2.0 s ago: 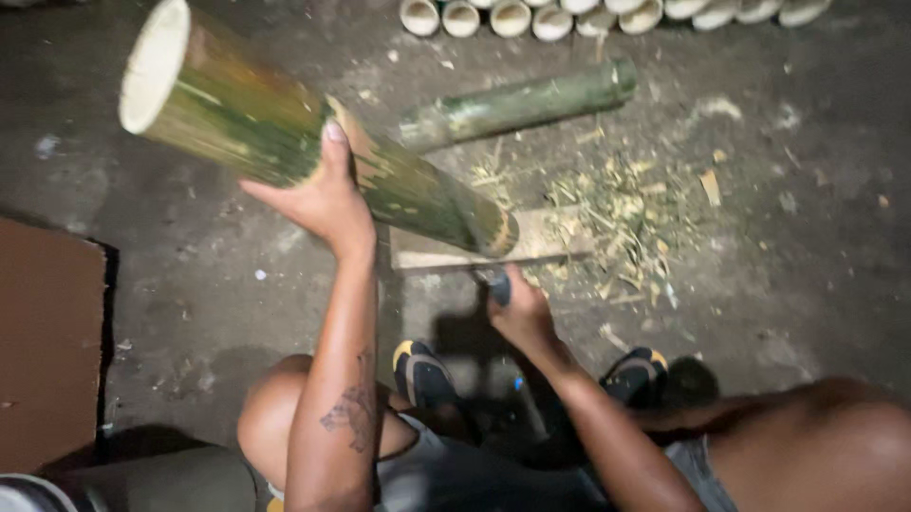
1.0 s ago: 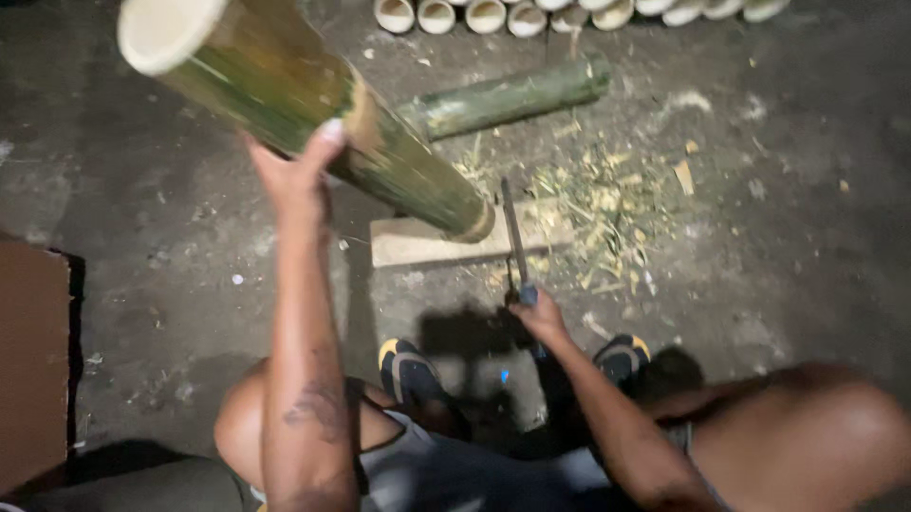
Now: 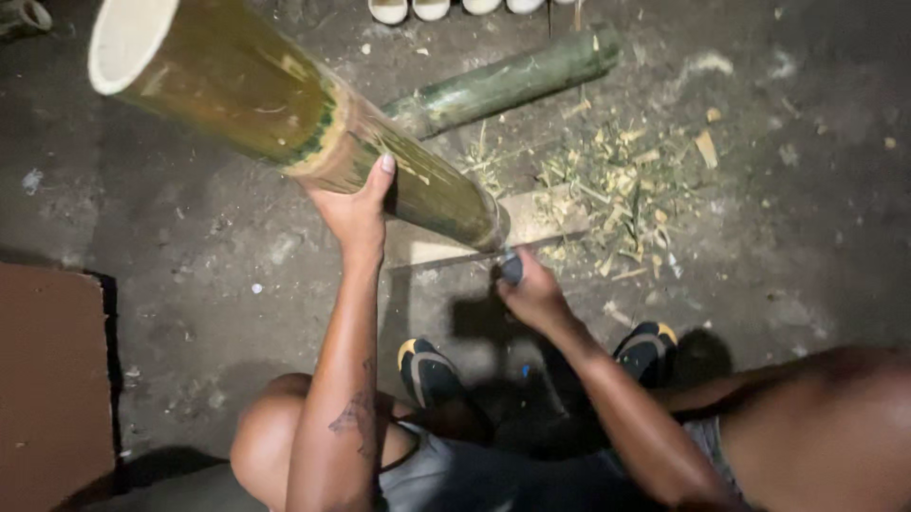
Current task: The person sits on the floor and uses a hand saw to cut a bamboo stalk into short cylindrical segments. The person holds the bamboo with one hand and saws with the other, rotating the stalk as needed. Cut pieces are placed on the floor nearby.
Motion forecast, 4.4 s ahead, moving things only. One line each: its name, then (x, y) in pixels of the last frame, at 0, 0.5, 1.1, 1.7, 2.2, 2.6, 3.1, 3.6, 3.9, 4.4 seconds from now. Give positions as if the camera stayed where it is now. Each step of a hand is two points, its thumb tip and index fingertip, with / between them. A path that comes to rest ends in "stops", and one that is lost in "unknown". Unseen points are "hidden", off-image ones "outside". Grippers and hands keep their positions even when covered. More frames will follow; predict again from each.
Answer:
scraped yellow-green bamboo segment: (367, 154) (363, 156) (376, 157) (359, 165) (404, 157) (358, 160) (373, 159) (369, 146) (383, 156) (371, 163)
machete with dark handle: (503, 249) (507, 252) (483, 228) (509, 277) (524, 264) (469, 228) (497, 225) (517, 222) (495, 250) (463, 230)
left hand: (383, 158)/(318, 140) (380, 156)/(306, 144) (384, 150)/(298, 154) (381, 148)/(303, 156) (406, 188)/(369, 129) (378, 173)/(330, 138) (389, 175)/(350, 142) (398, 168)/(361, 140) (399, 172)/(348, 148) (387, 164)/(336, 146)
right hand: (505, 281)/(510, 263) (511, 293)/(513, 275) (500, 296)/(505, 282) (516, 301)/(521, 287) (519, 314)/(525, 299) (483, 284)/(494, 254) (512, 296)/(520, 278) (522, 287)/(530, 270) (506, 286)/(515, 265) (495, 293)/(502, 269)

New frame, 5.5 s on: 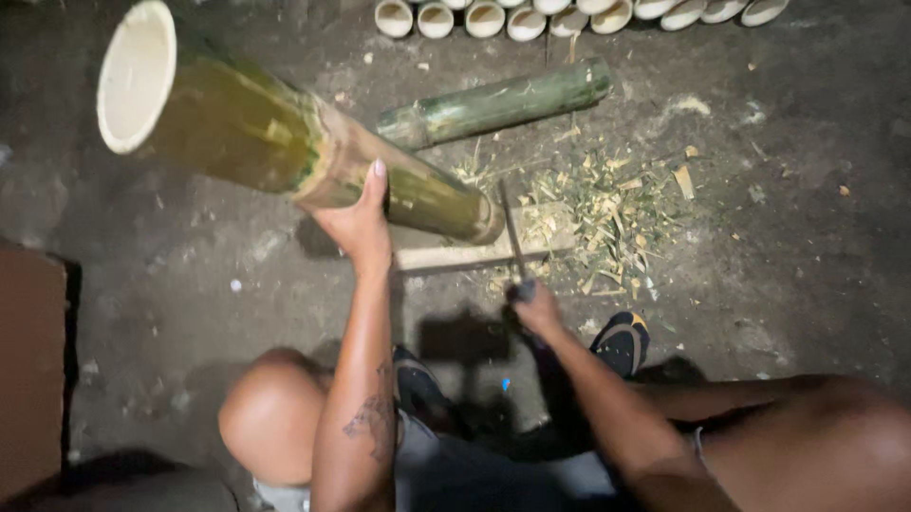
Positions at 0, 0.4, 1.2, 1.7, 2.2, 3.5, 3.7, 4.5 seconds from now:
scraped yellow-green bamboo segment: (359, 166) (364, 171) (373, 178) (373, 179) (362, 181) (348, 167) (368, 180) (388, 173)
machete with dark handle: (515, 253) (529, 248) (466, 235) (470, 245) (450, 260) (518, 260) (517, 261) (468, 235)
left hand: (376, 172)/(311, 162) (359, 205)/(324, 170) (389, 196)/(349, 178) (394, 194)/(341, 176) (378, 186)/(312, 180) (372, 192)/(332, 171) (385, 205)/(342, 174) (403, 195)/(360, 165)
right hand: (513, 299)/(522, 285) (529, 302)/(536, 289) (490, 313)/(497, 291) (493, 311)/(499, 290) (483, 322)/(490, 294) (522, 320)/(527, 307) (512, 310)/(524, 293) (487, 310)/(495, 296)

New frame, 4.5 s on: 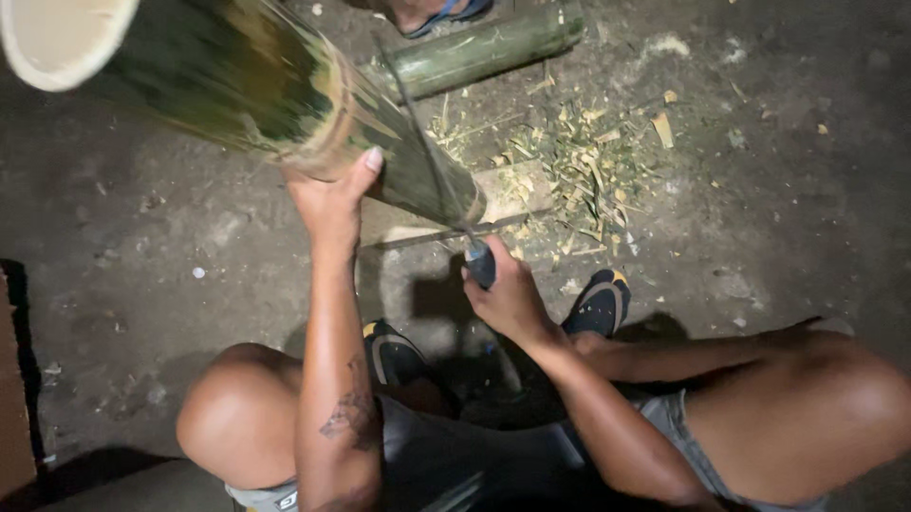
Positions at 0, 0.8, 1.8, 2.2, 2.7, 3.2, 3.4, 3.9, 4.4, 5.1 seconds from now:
scraped yellow-green bamboo segment: (356, 131) (317, 149) (363, 138) (344, 135) (331, 134) (329, 131) (337, 130) (327, 132) (328, 142) (353, 150)
machete with dark handle: (450, 199) (502, 234) (501, 236) (493, 248) (474, 227) (484, 236) (469, 243) (502, 242) (509, 222) (503, 246)
left hand: (375, 156)/(324, 122) (339, 158)/(281, 127) (399, 153)/(308, 126) (380, 165)/(345, 134) (374, 164)/(333, 132) (375, 162)/(338, 138) (375, 157)/(329, 134) (365, 158)/(311, 134) (361, 157)/(295, 140) (371, 178)/(329, 123)
right hand: (473, 278)/(481, 264) (499, 278)/(503, 264) (502, 291)/(503, 283) (488, 274)/(498, 251) (477, 269)/(486, 247) (490, 279)/(497, 264) (479, 274)/(487, 253) (491, 260)/(500, 247) (499, 270)/(511, 256) (499, 293)/(506, 280)

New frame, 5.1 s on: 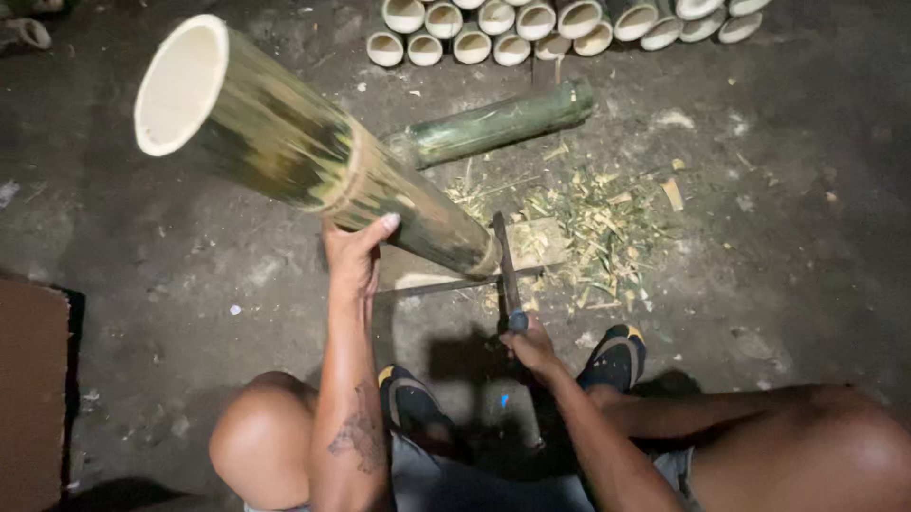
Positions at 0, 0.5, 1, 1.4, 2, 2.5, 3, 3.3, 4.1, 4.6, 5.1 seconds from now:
scraped yellow-green bamboo segment: (373, 192) (366, 186) (368, 172) (346, 179) (318, 192) (394, 185) (463, 171) (466, 182) stops
green bamboo segment: (484, 128) (484, 128) (484, 128) (484, 128) (484, 128) (484, 128) (484, 128) (484, 128) (492, 148) (513, 221) (485, 234)
machete with dark handle: (510, 282) (487, 287) (488, 276) (478, 286) (490, 261) (544, 226) (518, 214) (521, 218) (543, 230) (550, 227) (565, 245)
left hand: (387, 216)/(353, 170) (383, 226)/(349, 192) (379, 203)/(329, 175) (353, 208)/(302, 186) (356, 220)/(305, 206) (370, 181)/(374, 204) (434, 199)/(405, 190) (386, 174)/(360, 167) (462, 194)/(452, 200) (468, 325)/(472, 322) (498, 212)/(469, 221)
right hand: (505, 326)/(512, 314) (486, 308)/(495, 285) (486, 303)/(490, 284) (481, 309)/(488, 288) (502, 318)/(504, 302) (519, 289)/(533, 276) (510, 261)/(525, 253) (515, 266)/(527, 257) (514, 280)/(524, 275) (518, 275)/(537, 281) (536, 293)/(544, 288)

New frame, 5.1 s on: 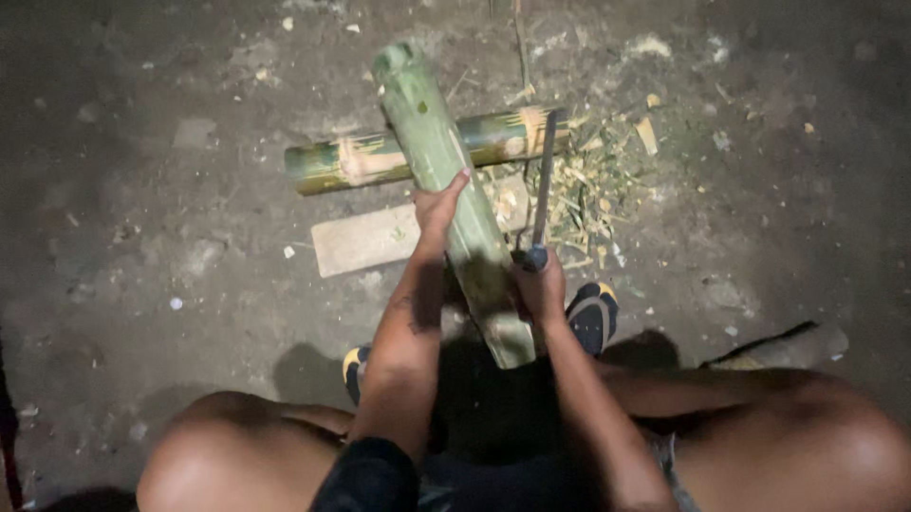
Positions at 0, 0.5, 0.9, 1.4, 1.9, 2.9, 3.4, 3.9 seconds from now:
green bamboo segment: (453, 199) (366, 138) (292, 152) (256, 167) (270, 177) (259, 161) (286, 155) (293, 147)
machete with dark handle: (542, 206) (518, 216) (461, 240) (460, 230) (469, 232) (439, 182) (434, 200) (437, 205)
left hand: (465, 172)/(433, 183) (385, 123)/(298, 109) (331, 182)/(235, 159) (315, 203)/(244, 175) (321, 209)/(260, 174) (321, 200)/(248, 164) (328, 190)/(257, 147) (342, 191)/(265, 148)
right hand: (513, 263)/(521, 256) (496, 274)/(506, 270) (483, 318)/(494, 290) (472, 302)/(484, 272) (468, 296)/(480, 273) (459, 263)/(469, 248) (455, 273)/(458, 255) (461, 281)/(469, 266)

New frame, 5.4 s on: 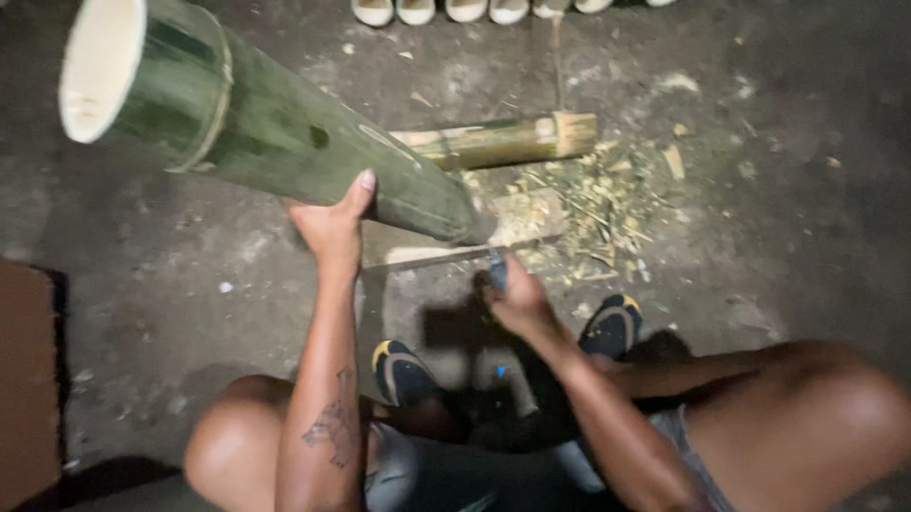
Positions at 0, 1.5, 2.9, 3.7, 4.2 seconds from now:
green bamboo segment: (325, 154) (346, 157) (328, 151) (336, 166) (338, 151)
machete with dark handle: (490, 242) (483, 259) (462, 232) (519, 263) (479, 237)
left hand: (369, 181)/(311, 155) (381, 183)/(311, 157) (365, 175)/(297, 154) (367, 171)/(297, 148) (375, 167)/(281, 155)
right hand: (490, 291)/(495, 271) (489, 296)/(501, 279) (488, 300)/(495, 283) (520, 301)/(527, 297) (489, 310)/(496, 291)

